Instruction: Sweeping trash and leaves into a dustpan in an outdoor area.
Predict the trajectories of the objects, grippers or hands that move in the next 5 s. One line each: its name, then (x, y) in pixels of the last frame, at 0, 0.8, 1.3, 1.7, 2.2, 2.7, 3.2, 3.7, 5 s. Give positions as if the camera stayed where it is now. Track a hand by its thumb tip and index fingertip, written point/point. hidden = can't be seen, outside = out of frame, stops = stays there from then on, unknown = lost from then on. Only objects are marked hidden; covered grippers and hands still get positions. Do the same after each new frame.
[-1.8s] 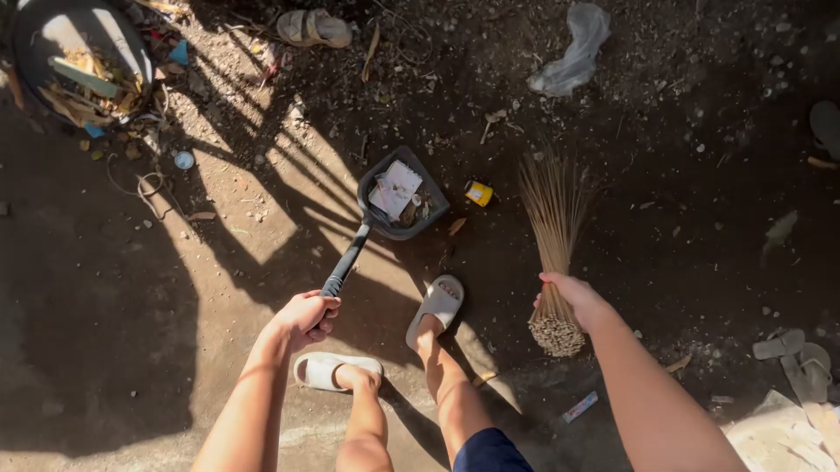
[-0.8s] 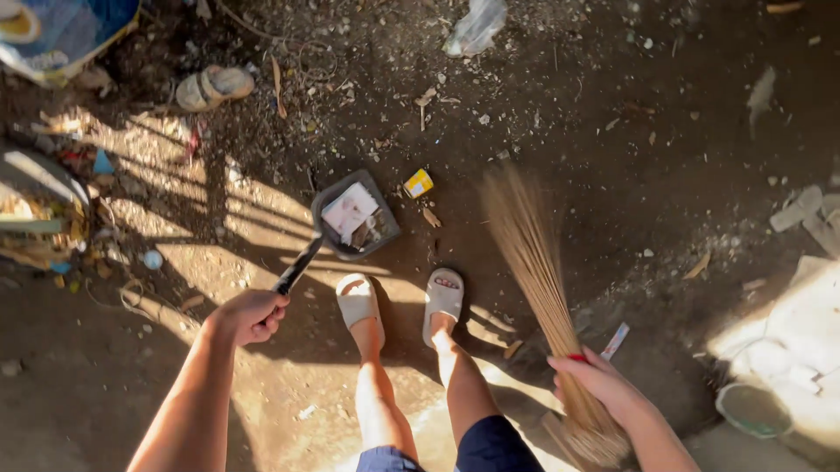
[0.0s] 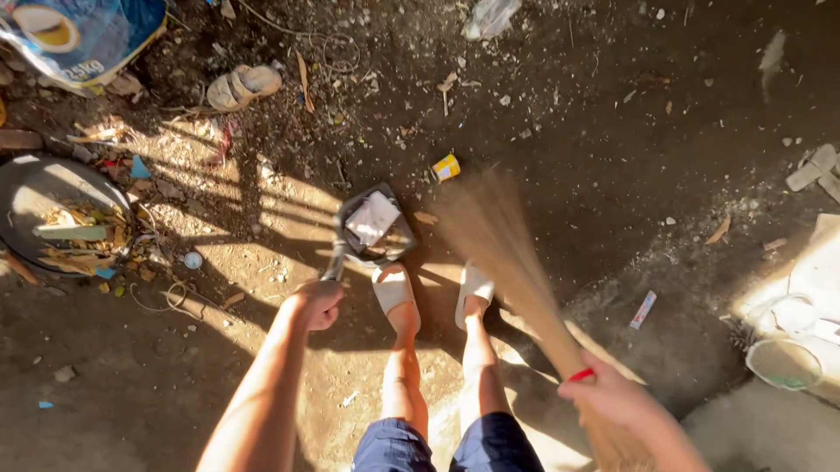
dark gray long-handled dustpan: (373, 228) (335, 249) (338, 258) (329, 264) (324, 257) (325, 259) (386, 258) (326, 363) (453, 39)
stick broom with red band: (532, 302) (453, 319) (469, 259) (469, 301) (395, 308) (503, 300) (607, 330) (564, 332) (544, 51)
small yellow container: (446, 168) (446, 168) (423, 185) (350, 261) (344, 265) (350, 250) (399, 208) (376, 268) (441, 106)
white paper scrap: (371, 218) (336, 235) (337, 246) (330, 248) (324, 243) (316, 247) (370, 251) (305, 356) (445, 28)
crumpled clear plastic bag: (491, 16) (491, 16) (491, 16) (491, 16) (491, 16) (491, 16) (491, 16) (491, 16) outside
left hand: (338, 297)/(334, 299) (301, 311)/(303, 316) (306, 328)/(301, 330) (306, 329)/(300, 331) (287, 344)/(283, 345) (290, 369)/(285, 387) (364, 394)/(370, 406) outside (450, 126)/(456, 138)
right hand: (561, 391)/(578, 351) (496, 404)/(492, 380) (497, 313)/(501, 281) (542, 381)/(535, 325) (455, 380)/(458, 346) (561, 410)/(550, 366) (633, 415)/(629, 400) (568, 370)/(568, 385) (563, 107)/(563, 81)

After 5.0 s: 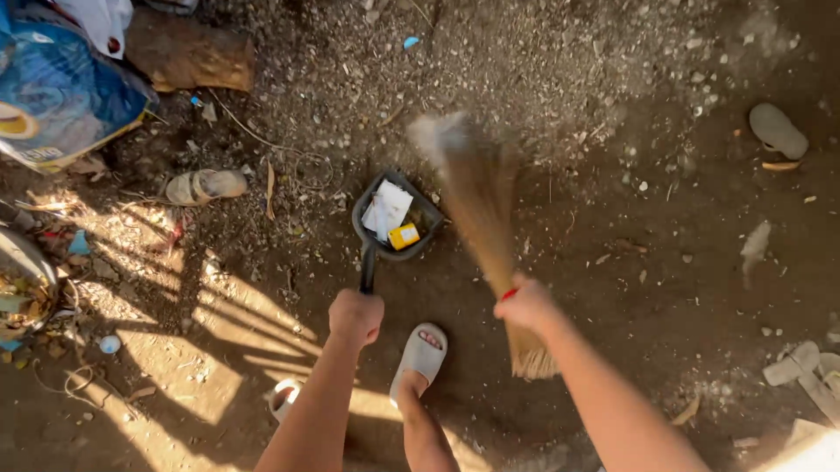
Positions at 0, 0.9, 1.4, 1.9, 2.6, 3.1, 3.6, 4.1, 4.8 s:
dark gray long-handled dustpan: (394, 220) (376, 219) (259, 313) outside outside outside outside outside outside
stick broom with red band: (492, 243) (472, 276) (377, 374) outside outside outside outside outside outside
crumpled clear plastic bag: (442, 135) (378, 166) (236, 331) outside outside outside outside outside outside
left hand: (372, 309)/(373, 327) (373, 300)/(377, 312) (296, 449)/(292, 471) outside outside outside outside outside outside
right hand: (500, 309)/(509, 275) (482, 335)/(486, 307) outside/(458, 401) outside outside outside outside outside outside

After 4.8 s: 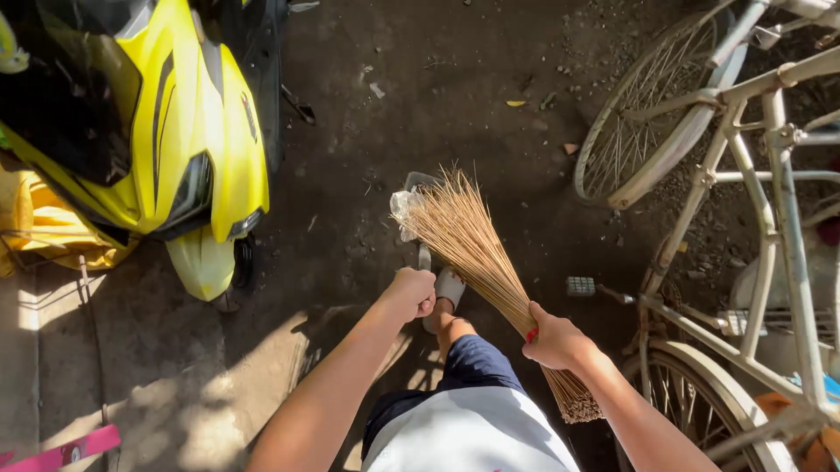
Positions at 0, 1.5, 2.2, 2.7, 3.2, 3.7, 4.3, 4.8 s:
dark gray long-handled dustpan: (424, 207) outside outside outside outside outside outside outside
stick broom with red band: (496, 278) outside outside outside outside outside outside outside
crumpled clear plastic bag: (407, 210) outside outside outside outside outside outside outside
left hand: (428, 281)/(427, 286) outside outside outside outside outside outside outside
right hand: (531, 351)/(535, 299) outside outside outside outside outside outside outside

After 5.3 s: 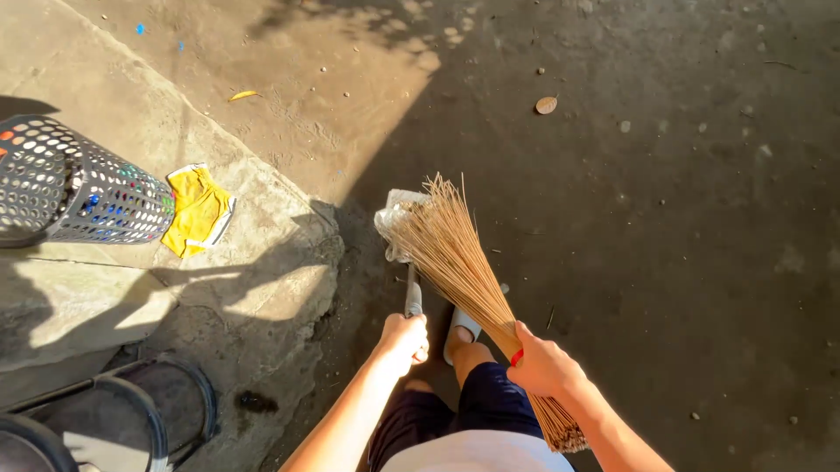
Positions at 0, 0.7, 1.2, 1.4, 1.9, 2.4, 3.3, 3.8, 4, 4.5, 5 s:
dark gray long-handled dustpan: (409, 226) outside outside outside outside outside outside outside outside outside outside
stick broom with red band: (478, 295) (442, 19) outside outside outside outside outside outside outside outside outside
small yellow container: hidden (421, 104) (364, 16) outside outside outside hidden hidden hidden outside outside
crumpled clear plastic bag: (392, 227) (376, 98) (324, 15) outside outside outside outside outside outside outside outside
left hand: (423, 324)/(416, 333) (395, 45)/(395, 48) outside outside outside outside outside outside outside outside outside
right hand: (516, 373)/(523, 316) (482, 58)/(485, 43) outside outside outside outside outside outside outside outside outside

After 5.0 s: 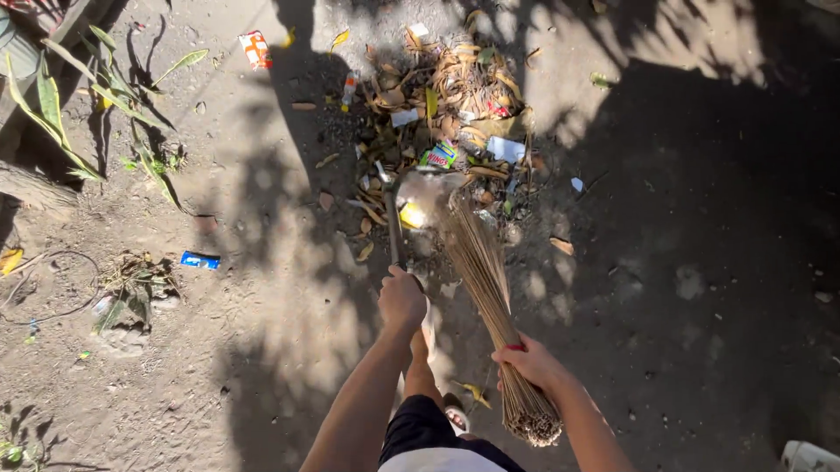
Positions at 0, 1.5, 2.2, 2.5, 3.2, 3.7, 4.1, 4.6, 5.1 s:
dark gray long-handled dustpan: (423, 210) (332, 140) (160, 312) (183, 357) (144, 315) (96, 343) (78, 373) (101, 381) (91, 370)
stick broom with red band: (496, 308) (484, 171) (193, 244) (129, 253) (177, 269) (55, 260) (73, 275) (89, 300) (121, 271)
crumpled clear plastic bag: (430, 194) (424, 229) (424, 229) (424, 229) (424, 229) (424, 229) (424, 229) (424, 229) hidden
blue wrapper: (199, 260) (199, 260) (199, 260) (199, 260) (184, 312) (171, 359) (165, 381) (185, 389) (182, 377)
small clear plastic piece: (102, 304) (102, 304) (102, 304) (102, 304) (102, 304) (102, 304) (129, 316) (162, 331) (197, 346)
left hand: (413, 289)/(391, 272) (396, 224)/(409, 231) (249, 356)/(254, 358) (268, 381)/(274, 389) (179, 323)/(180, 326) (137, 387)/(138, 391) (131, 393)/(134, 394) (142, 402)/(141, 406) (136, 399)/(135, 403)
right hand: (494, 355)/(497, 342) (509, 181)/(505, 192) (223, 252)/(233, 259) (145, 263)/(160, 269) (204, 255)/(213, 248) (96, 263)/(86, 238) (99, 262)/(92, 242) (127, 285)/(104, 275) (141, 279)/(146, 257)

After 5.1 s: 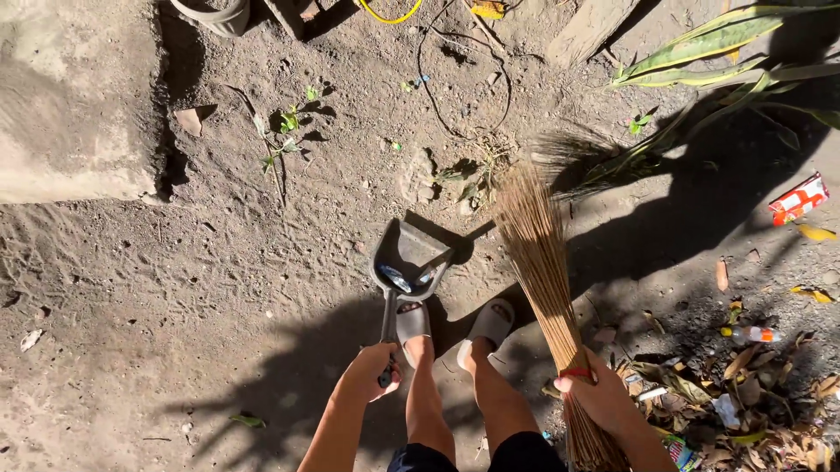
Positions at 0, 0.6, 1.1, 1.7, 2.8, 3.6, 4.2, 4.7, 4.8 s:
dark gray long-handled dustpan: (409, 262) (420, 131) (444, 76) (449, 67) (418, 85) (405, 103) (390, 111) (375, 118) (369, 118)
stick broom with red band: (551, 308) (558, 96) (563, 66) (563, 64) (579, 94) (558, 115) (519, 159) (486, 130) (468, 163)
blue wrapper: (394, 278) (395, 164) (400, 143) (400, 143) (397, 153) (387, 165) (381, 166) (366, 162) (368, 160)
small clear plastic piece: (427, 275) (433, 156) (439, 133) (438, 133) hidden hidden hidden (402, 167) hidden
yellow leaf: (487, 9) hidden hidden hidden outside (435, 17) (421, 27) (399, 59) hidden
short dry twig: (487, 31) hidden hidden (473, 32) hidden hidden hidden (392, 123) hidden
left hand: (395, 345)/(393, 354) (378, 225)/(377, 240) (400, 141)/(409, 149) (402, 121)/(406, 134) (389, 151)/(391, 157) (369, 139)/(370, 140) (350, 151)/(350, 151) (331, 156)/(330, 159) (327, 156)/(327, 161)
right hand: (562, 381)/(576, 341) (596, 177)/(613, 121) (601, 123)/(606, 88) (572, 94)/(576, 91) (708, 143)/(666, 91) (656, 156)/(619, 111) (608, 232)/(589, 171) (513, 195)/(528, 147) (516, 238)/(516, 182)

